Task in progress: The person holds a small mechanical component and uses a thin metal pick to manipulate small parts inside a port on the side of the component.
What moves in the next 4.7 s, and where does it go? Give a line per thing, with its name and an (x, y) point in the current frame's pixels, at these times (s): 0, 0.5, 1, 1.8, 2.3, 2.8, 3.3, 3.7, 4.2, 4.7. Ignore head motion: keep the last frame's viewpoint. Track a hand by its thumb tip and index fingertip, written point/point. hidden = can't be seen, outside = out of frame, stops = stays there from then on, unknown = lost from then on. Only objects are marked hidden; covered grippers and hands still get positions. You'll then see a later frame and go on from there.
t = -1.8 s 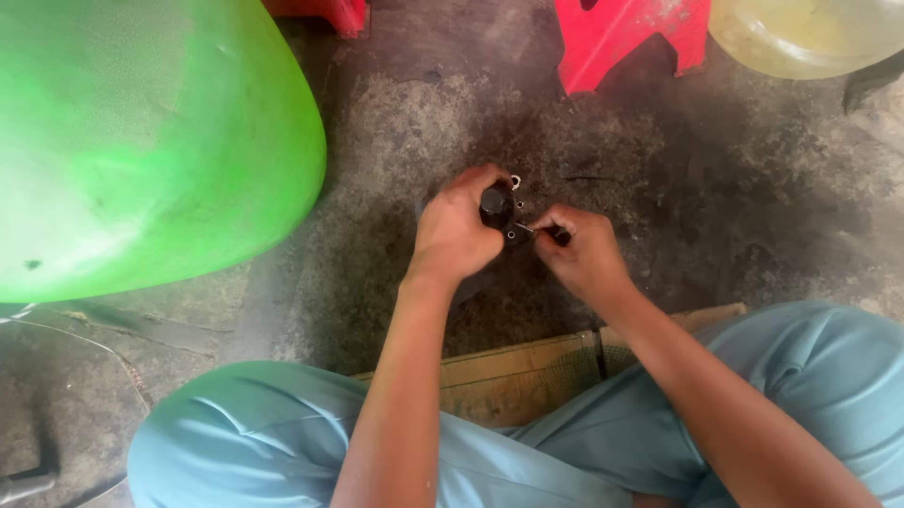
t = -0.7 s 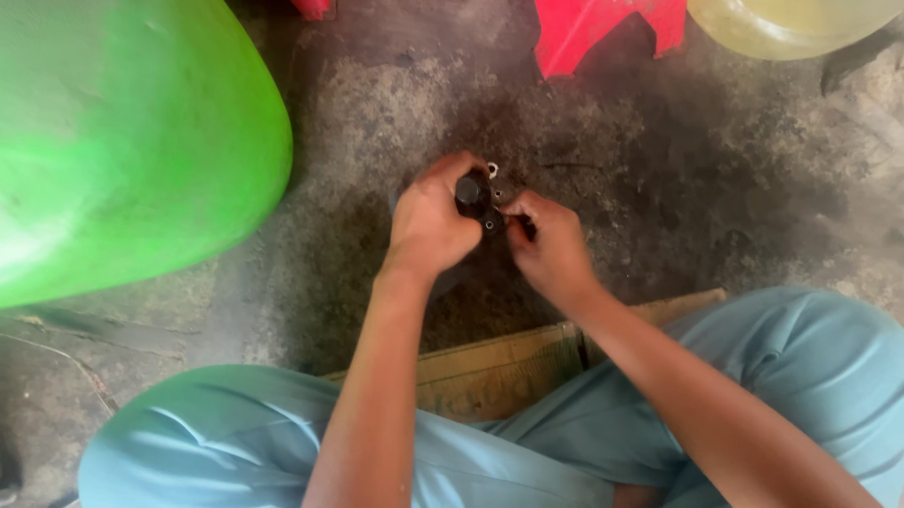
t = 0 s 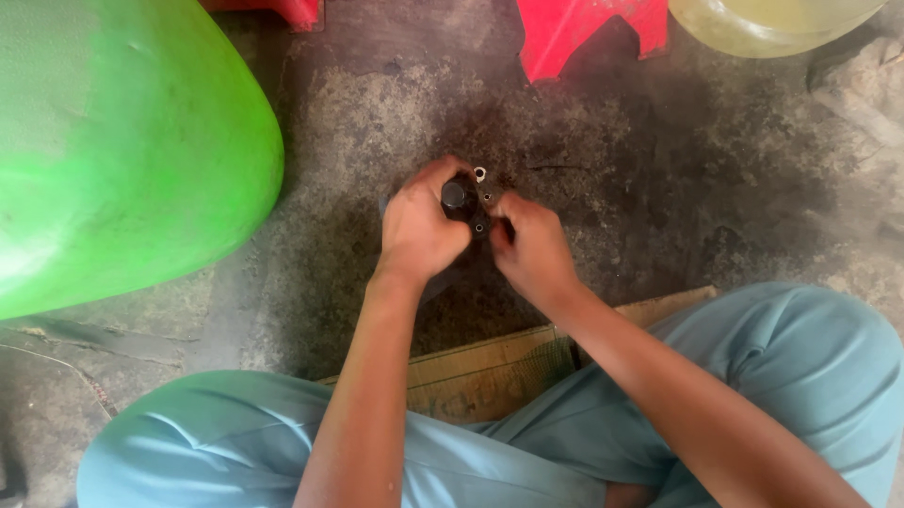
right hand: (500, 225)/(494, 213) (497, 218)/(494, 207) (501, 232)/(499, 221) (502, 233)/(495, 222) (502, 246)/(493, 231) (512, 219)/(506, 210) (503, 227)/(501, 218) (503, 226)/(495, 214) (507, 234)/(500, 226) (501, 225)/(499, 215)

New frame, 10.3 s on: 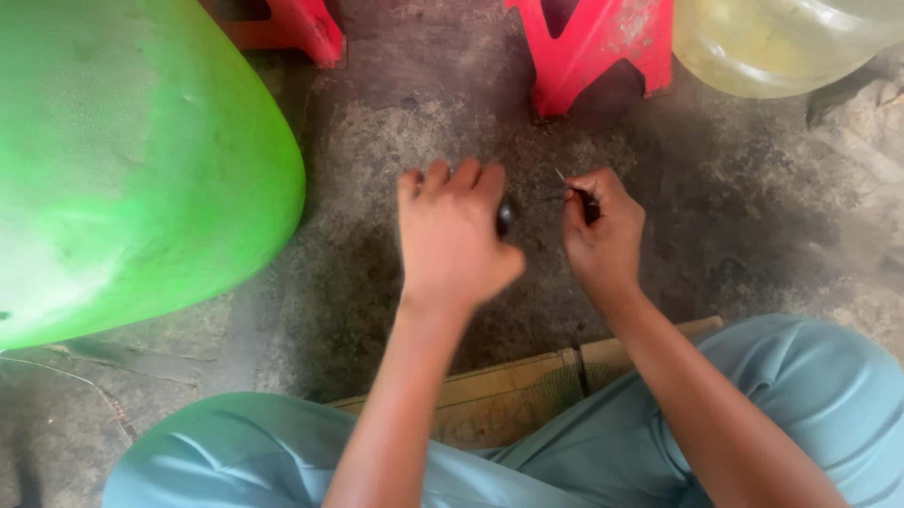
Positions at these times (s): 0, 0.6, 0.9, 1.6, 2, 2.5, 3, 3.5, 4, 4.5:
black cylindrical mechanical component: (503, 216) (487, 211) (485, 217) (486, 220) (490, 216) (489, 215) (483, 207) (500, 202) (486, 212) (486, 213)
thin metal pick: (565, 181) (575, 172) (563, 177) (543, 199) (523, 237) (515, 231) (520, 221) (549, 197) (519, 223) (516, 219)
left hand: (482, 237)/(487, 199) (467, 234)/(472, 194) (474, 236)/(474, 193) (482, 242)/(494, 196) (485, 243)/(495, 189) (492, 242)/(495, 188) (497, 232)/(481, 178) (513, 224)/(475, 182) (495, 237)/(473, 188) (494, 237)/(473, 189)
right hand: (575, 192)/(574, 189) (586, 185)/(588, 182) (573, 194)/(574, 190) (555, 212)/(553, 202) (537, 245)/(532, 233) (526, 239)/(522, 229) (527, 227)/(524, 218) (564, 206)/(560, 196) (531, 230)/(525, 218) (529, 224)/(521, 215)

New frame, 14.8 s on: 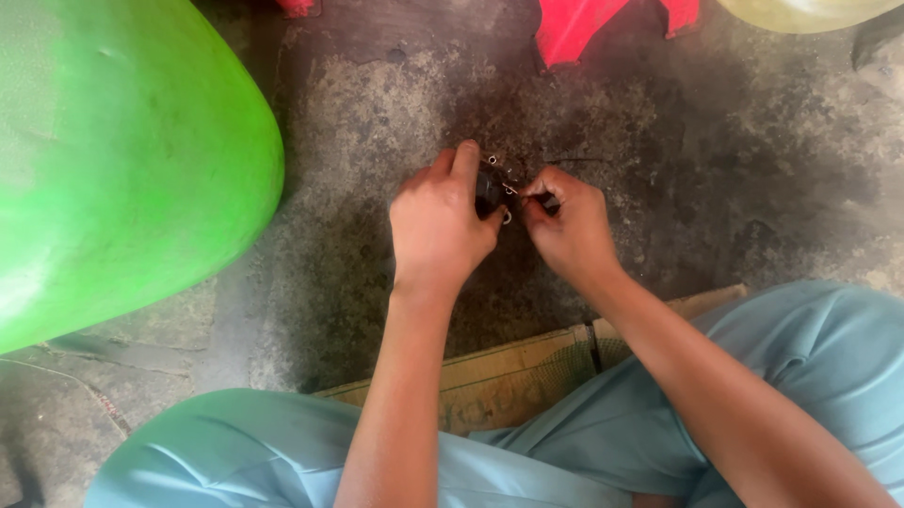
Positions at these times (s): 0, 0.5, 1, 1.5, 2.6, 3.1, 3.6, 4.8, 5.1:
thin metal pick: (516, 192) (517, 191) (516, 195) (516, 191) (514, 194) (499, 221) (507, 214) (533, 181) (541, 175)
left hand: (498, 212)/(471, 151) (498, 211)/(472, 157) (500, 209)/(472, 151) (499, 211)/(471, 152) (499, 212)/(470, 159) (458, 224)/(469, 158) (460, 221)/(468, 159) (475, 217)/(473, 162) (467, 222)/(472, 157)
right hand: (533, 204)/(529, 198) (534, 201)/(533, 197) (527, 207)/(530, 201) (529, 201)/(530, 198) (525, 205)/(526, 200) (514, 234)/(514, 226) (522, 225)/(518, 212) (551, 186)/(543, 176) (561, 177)/(556, 169)

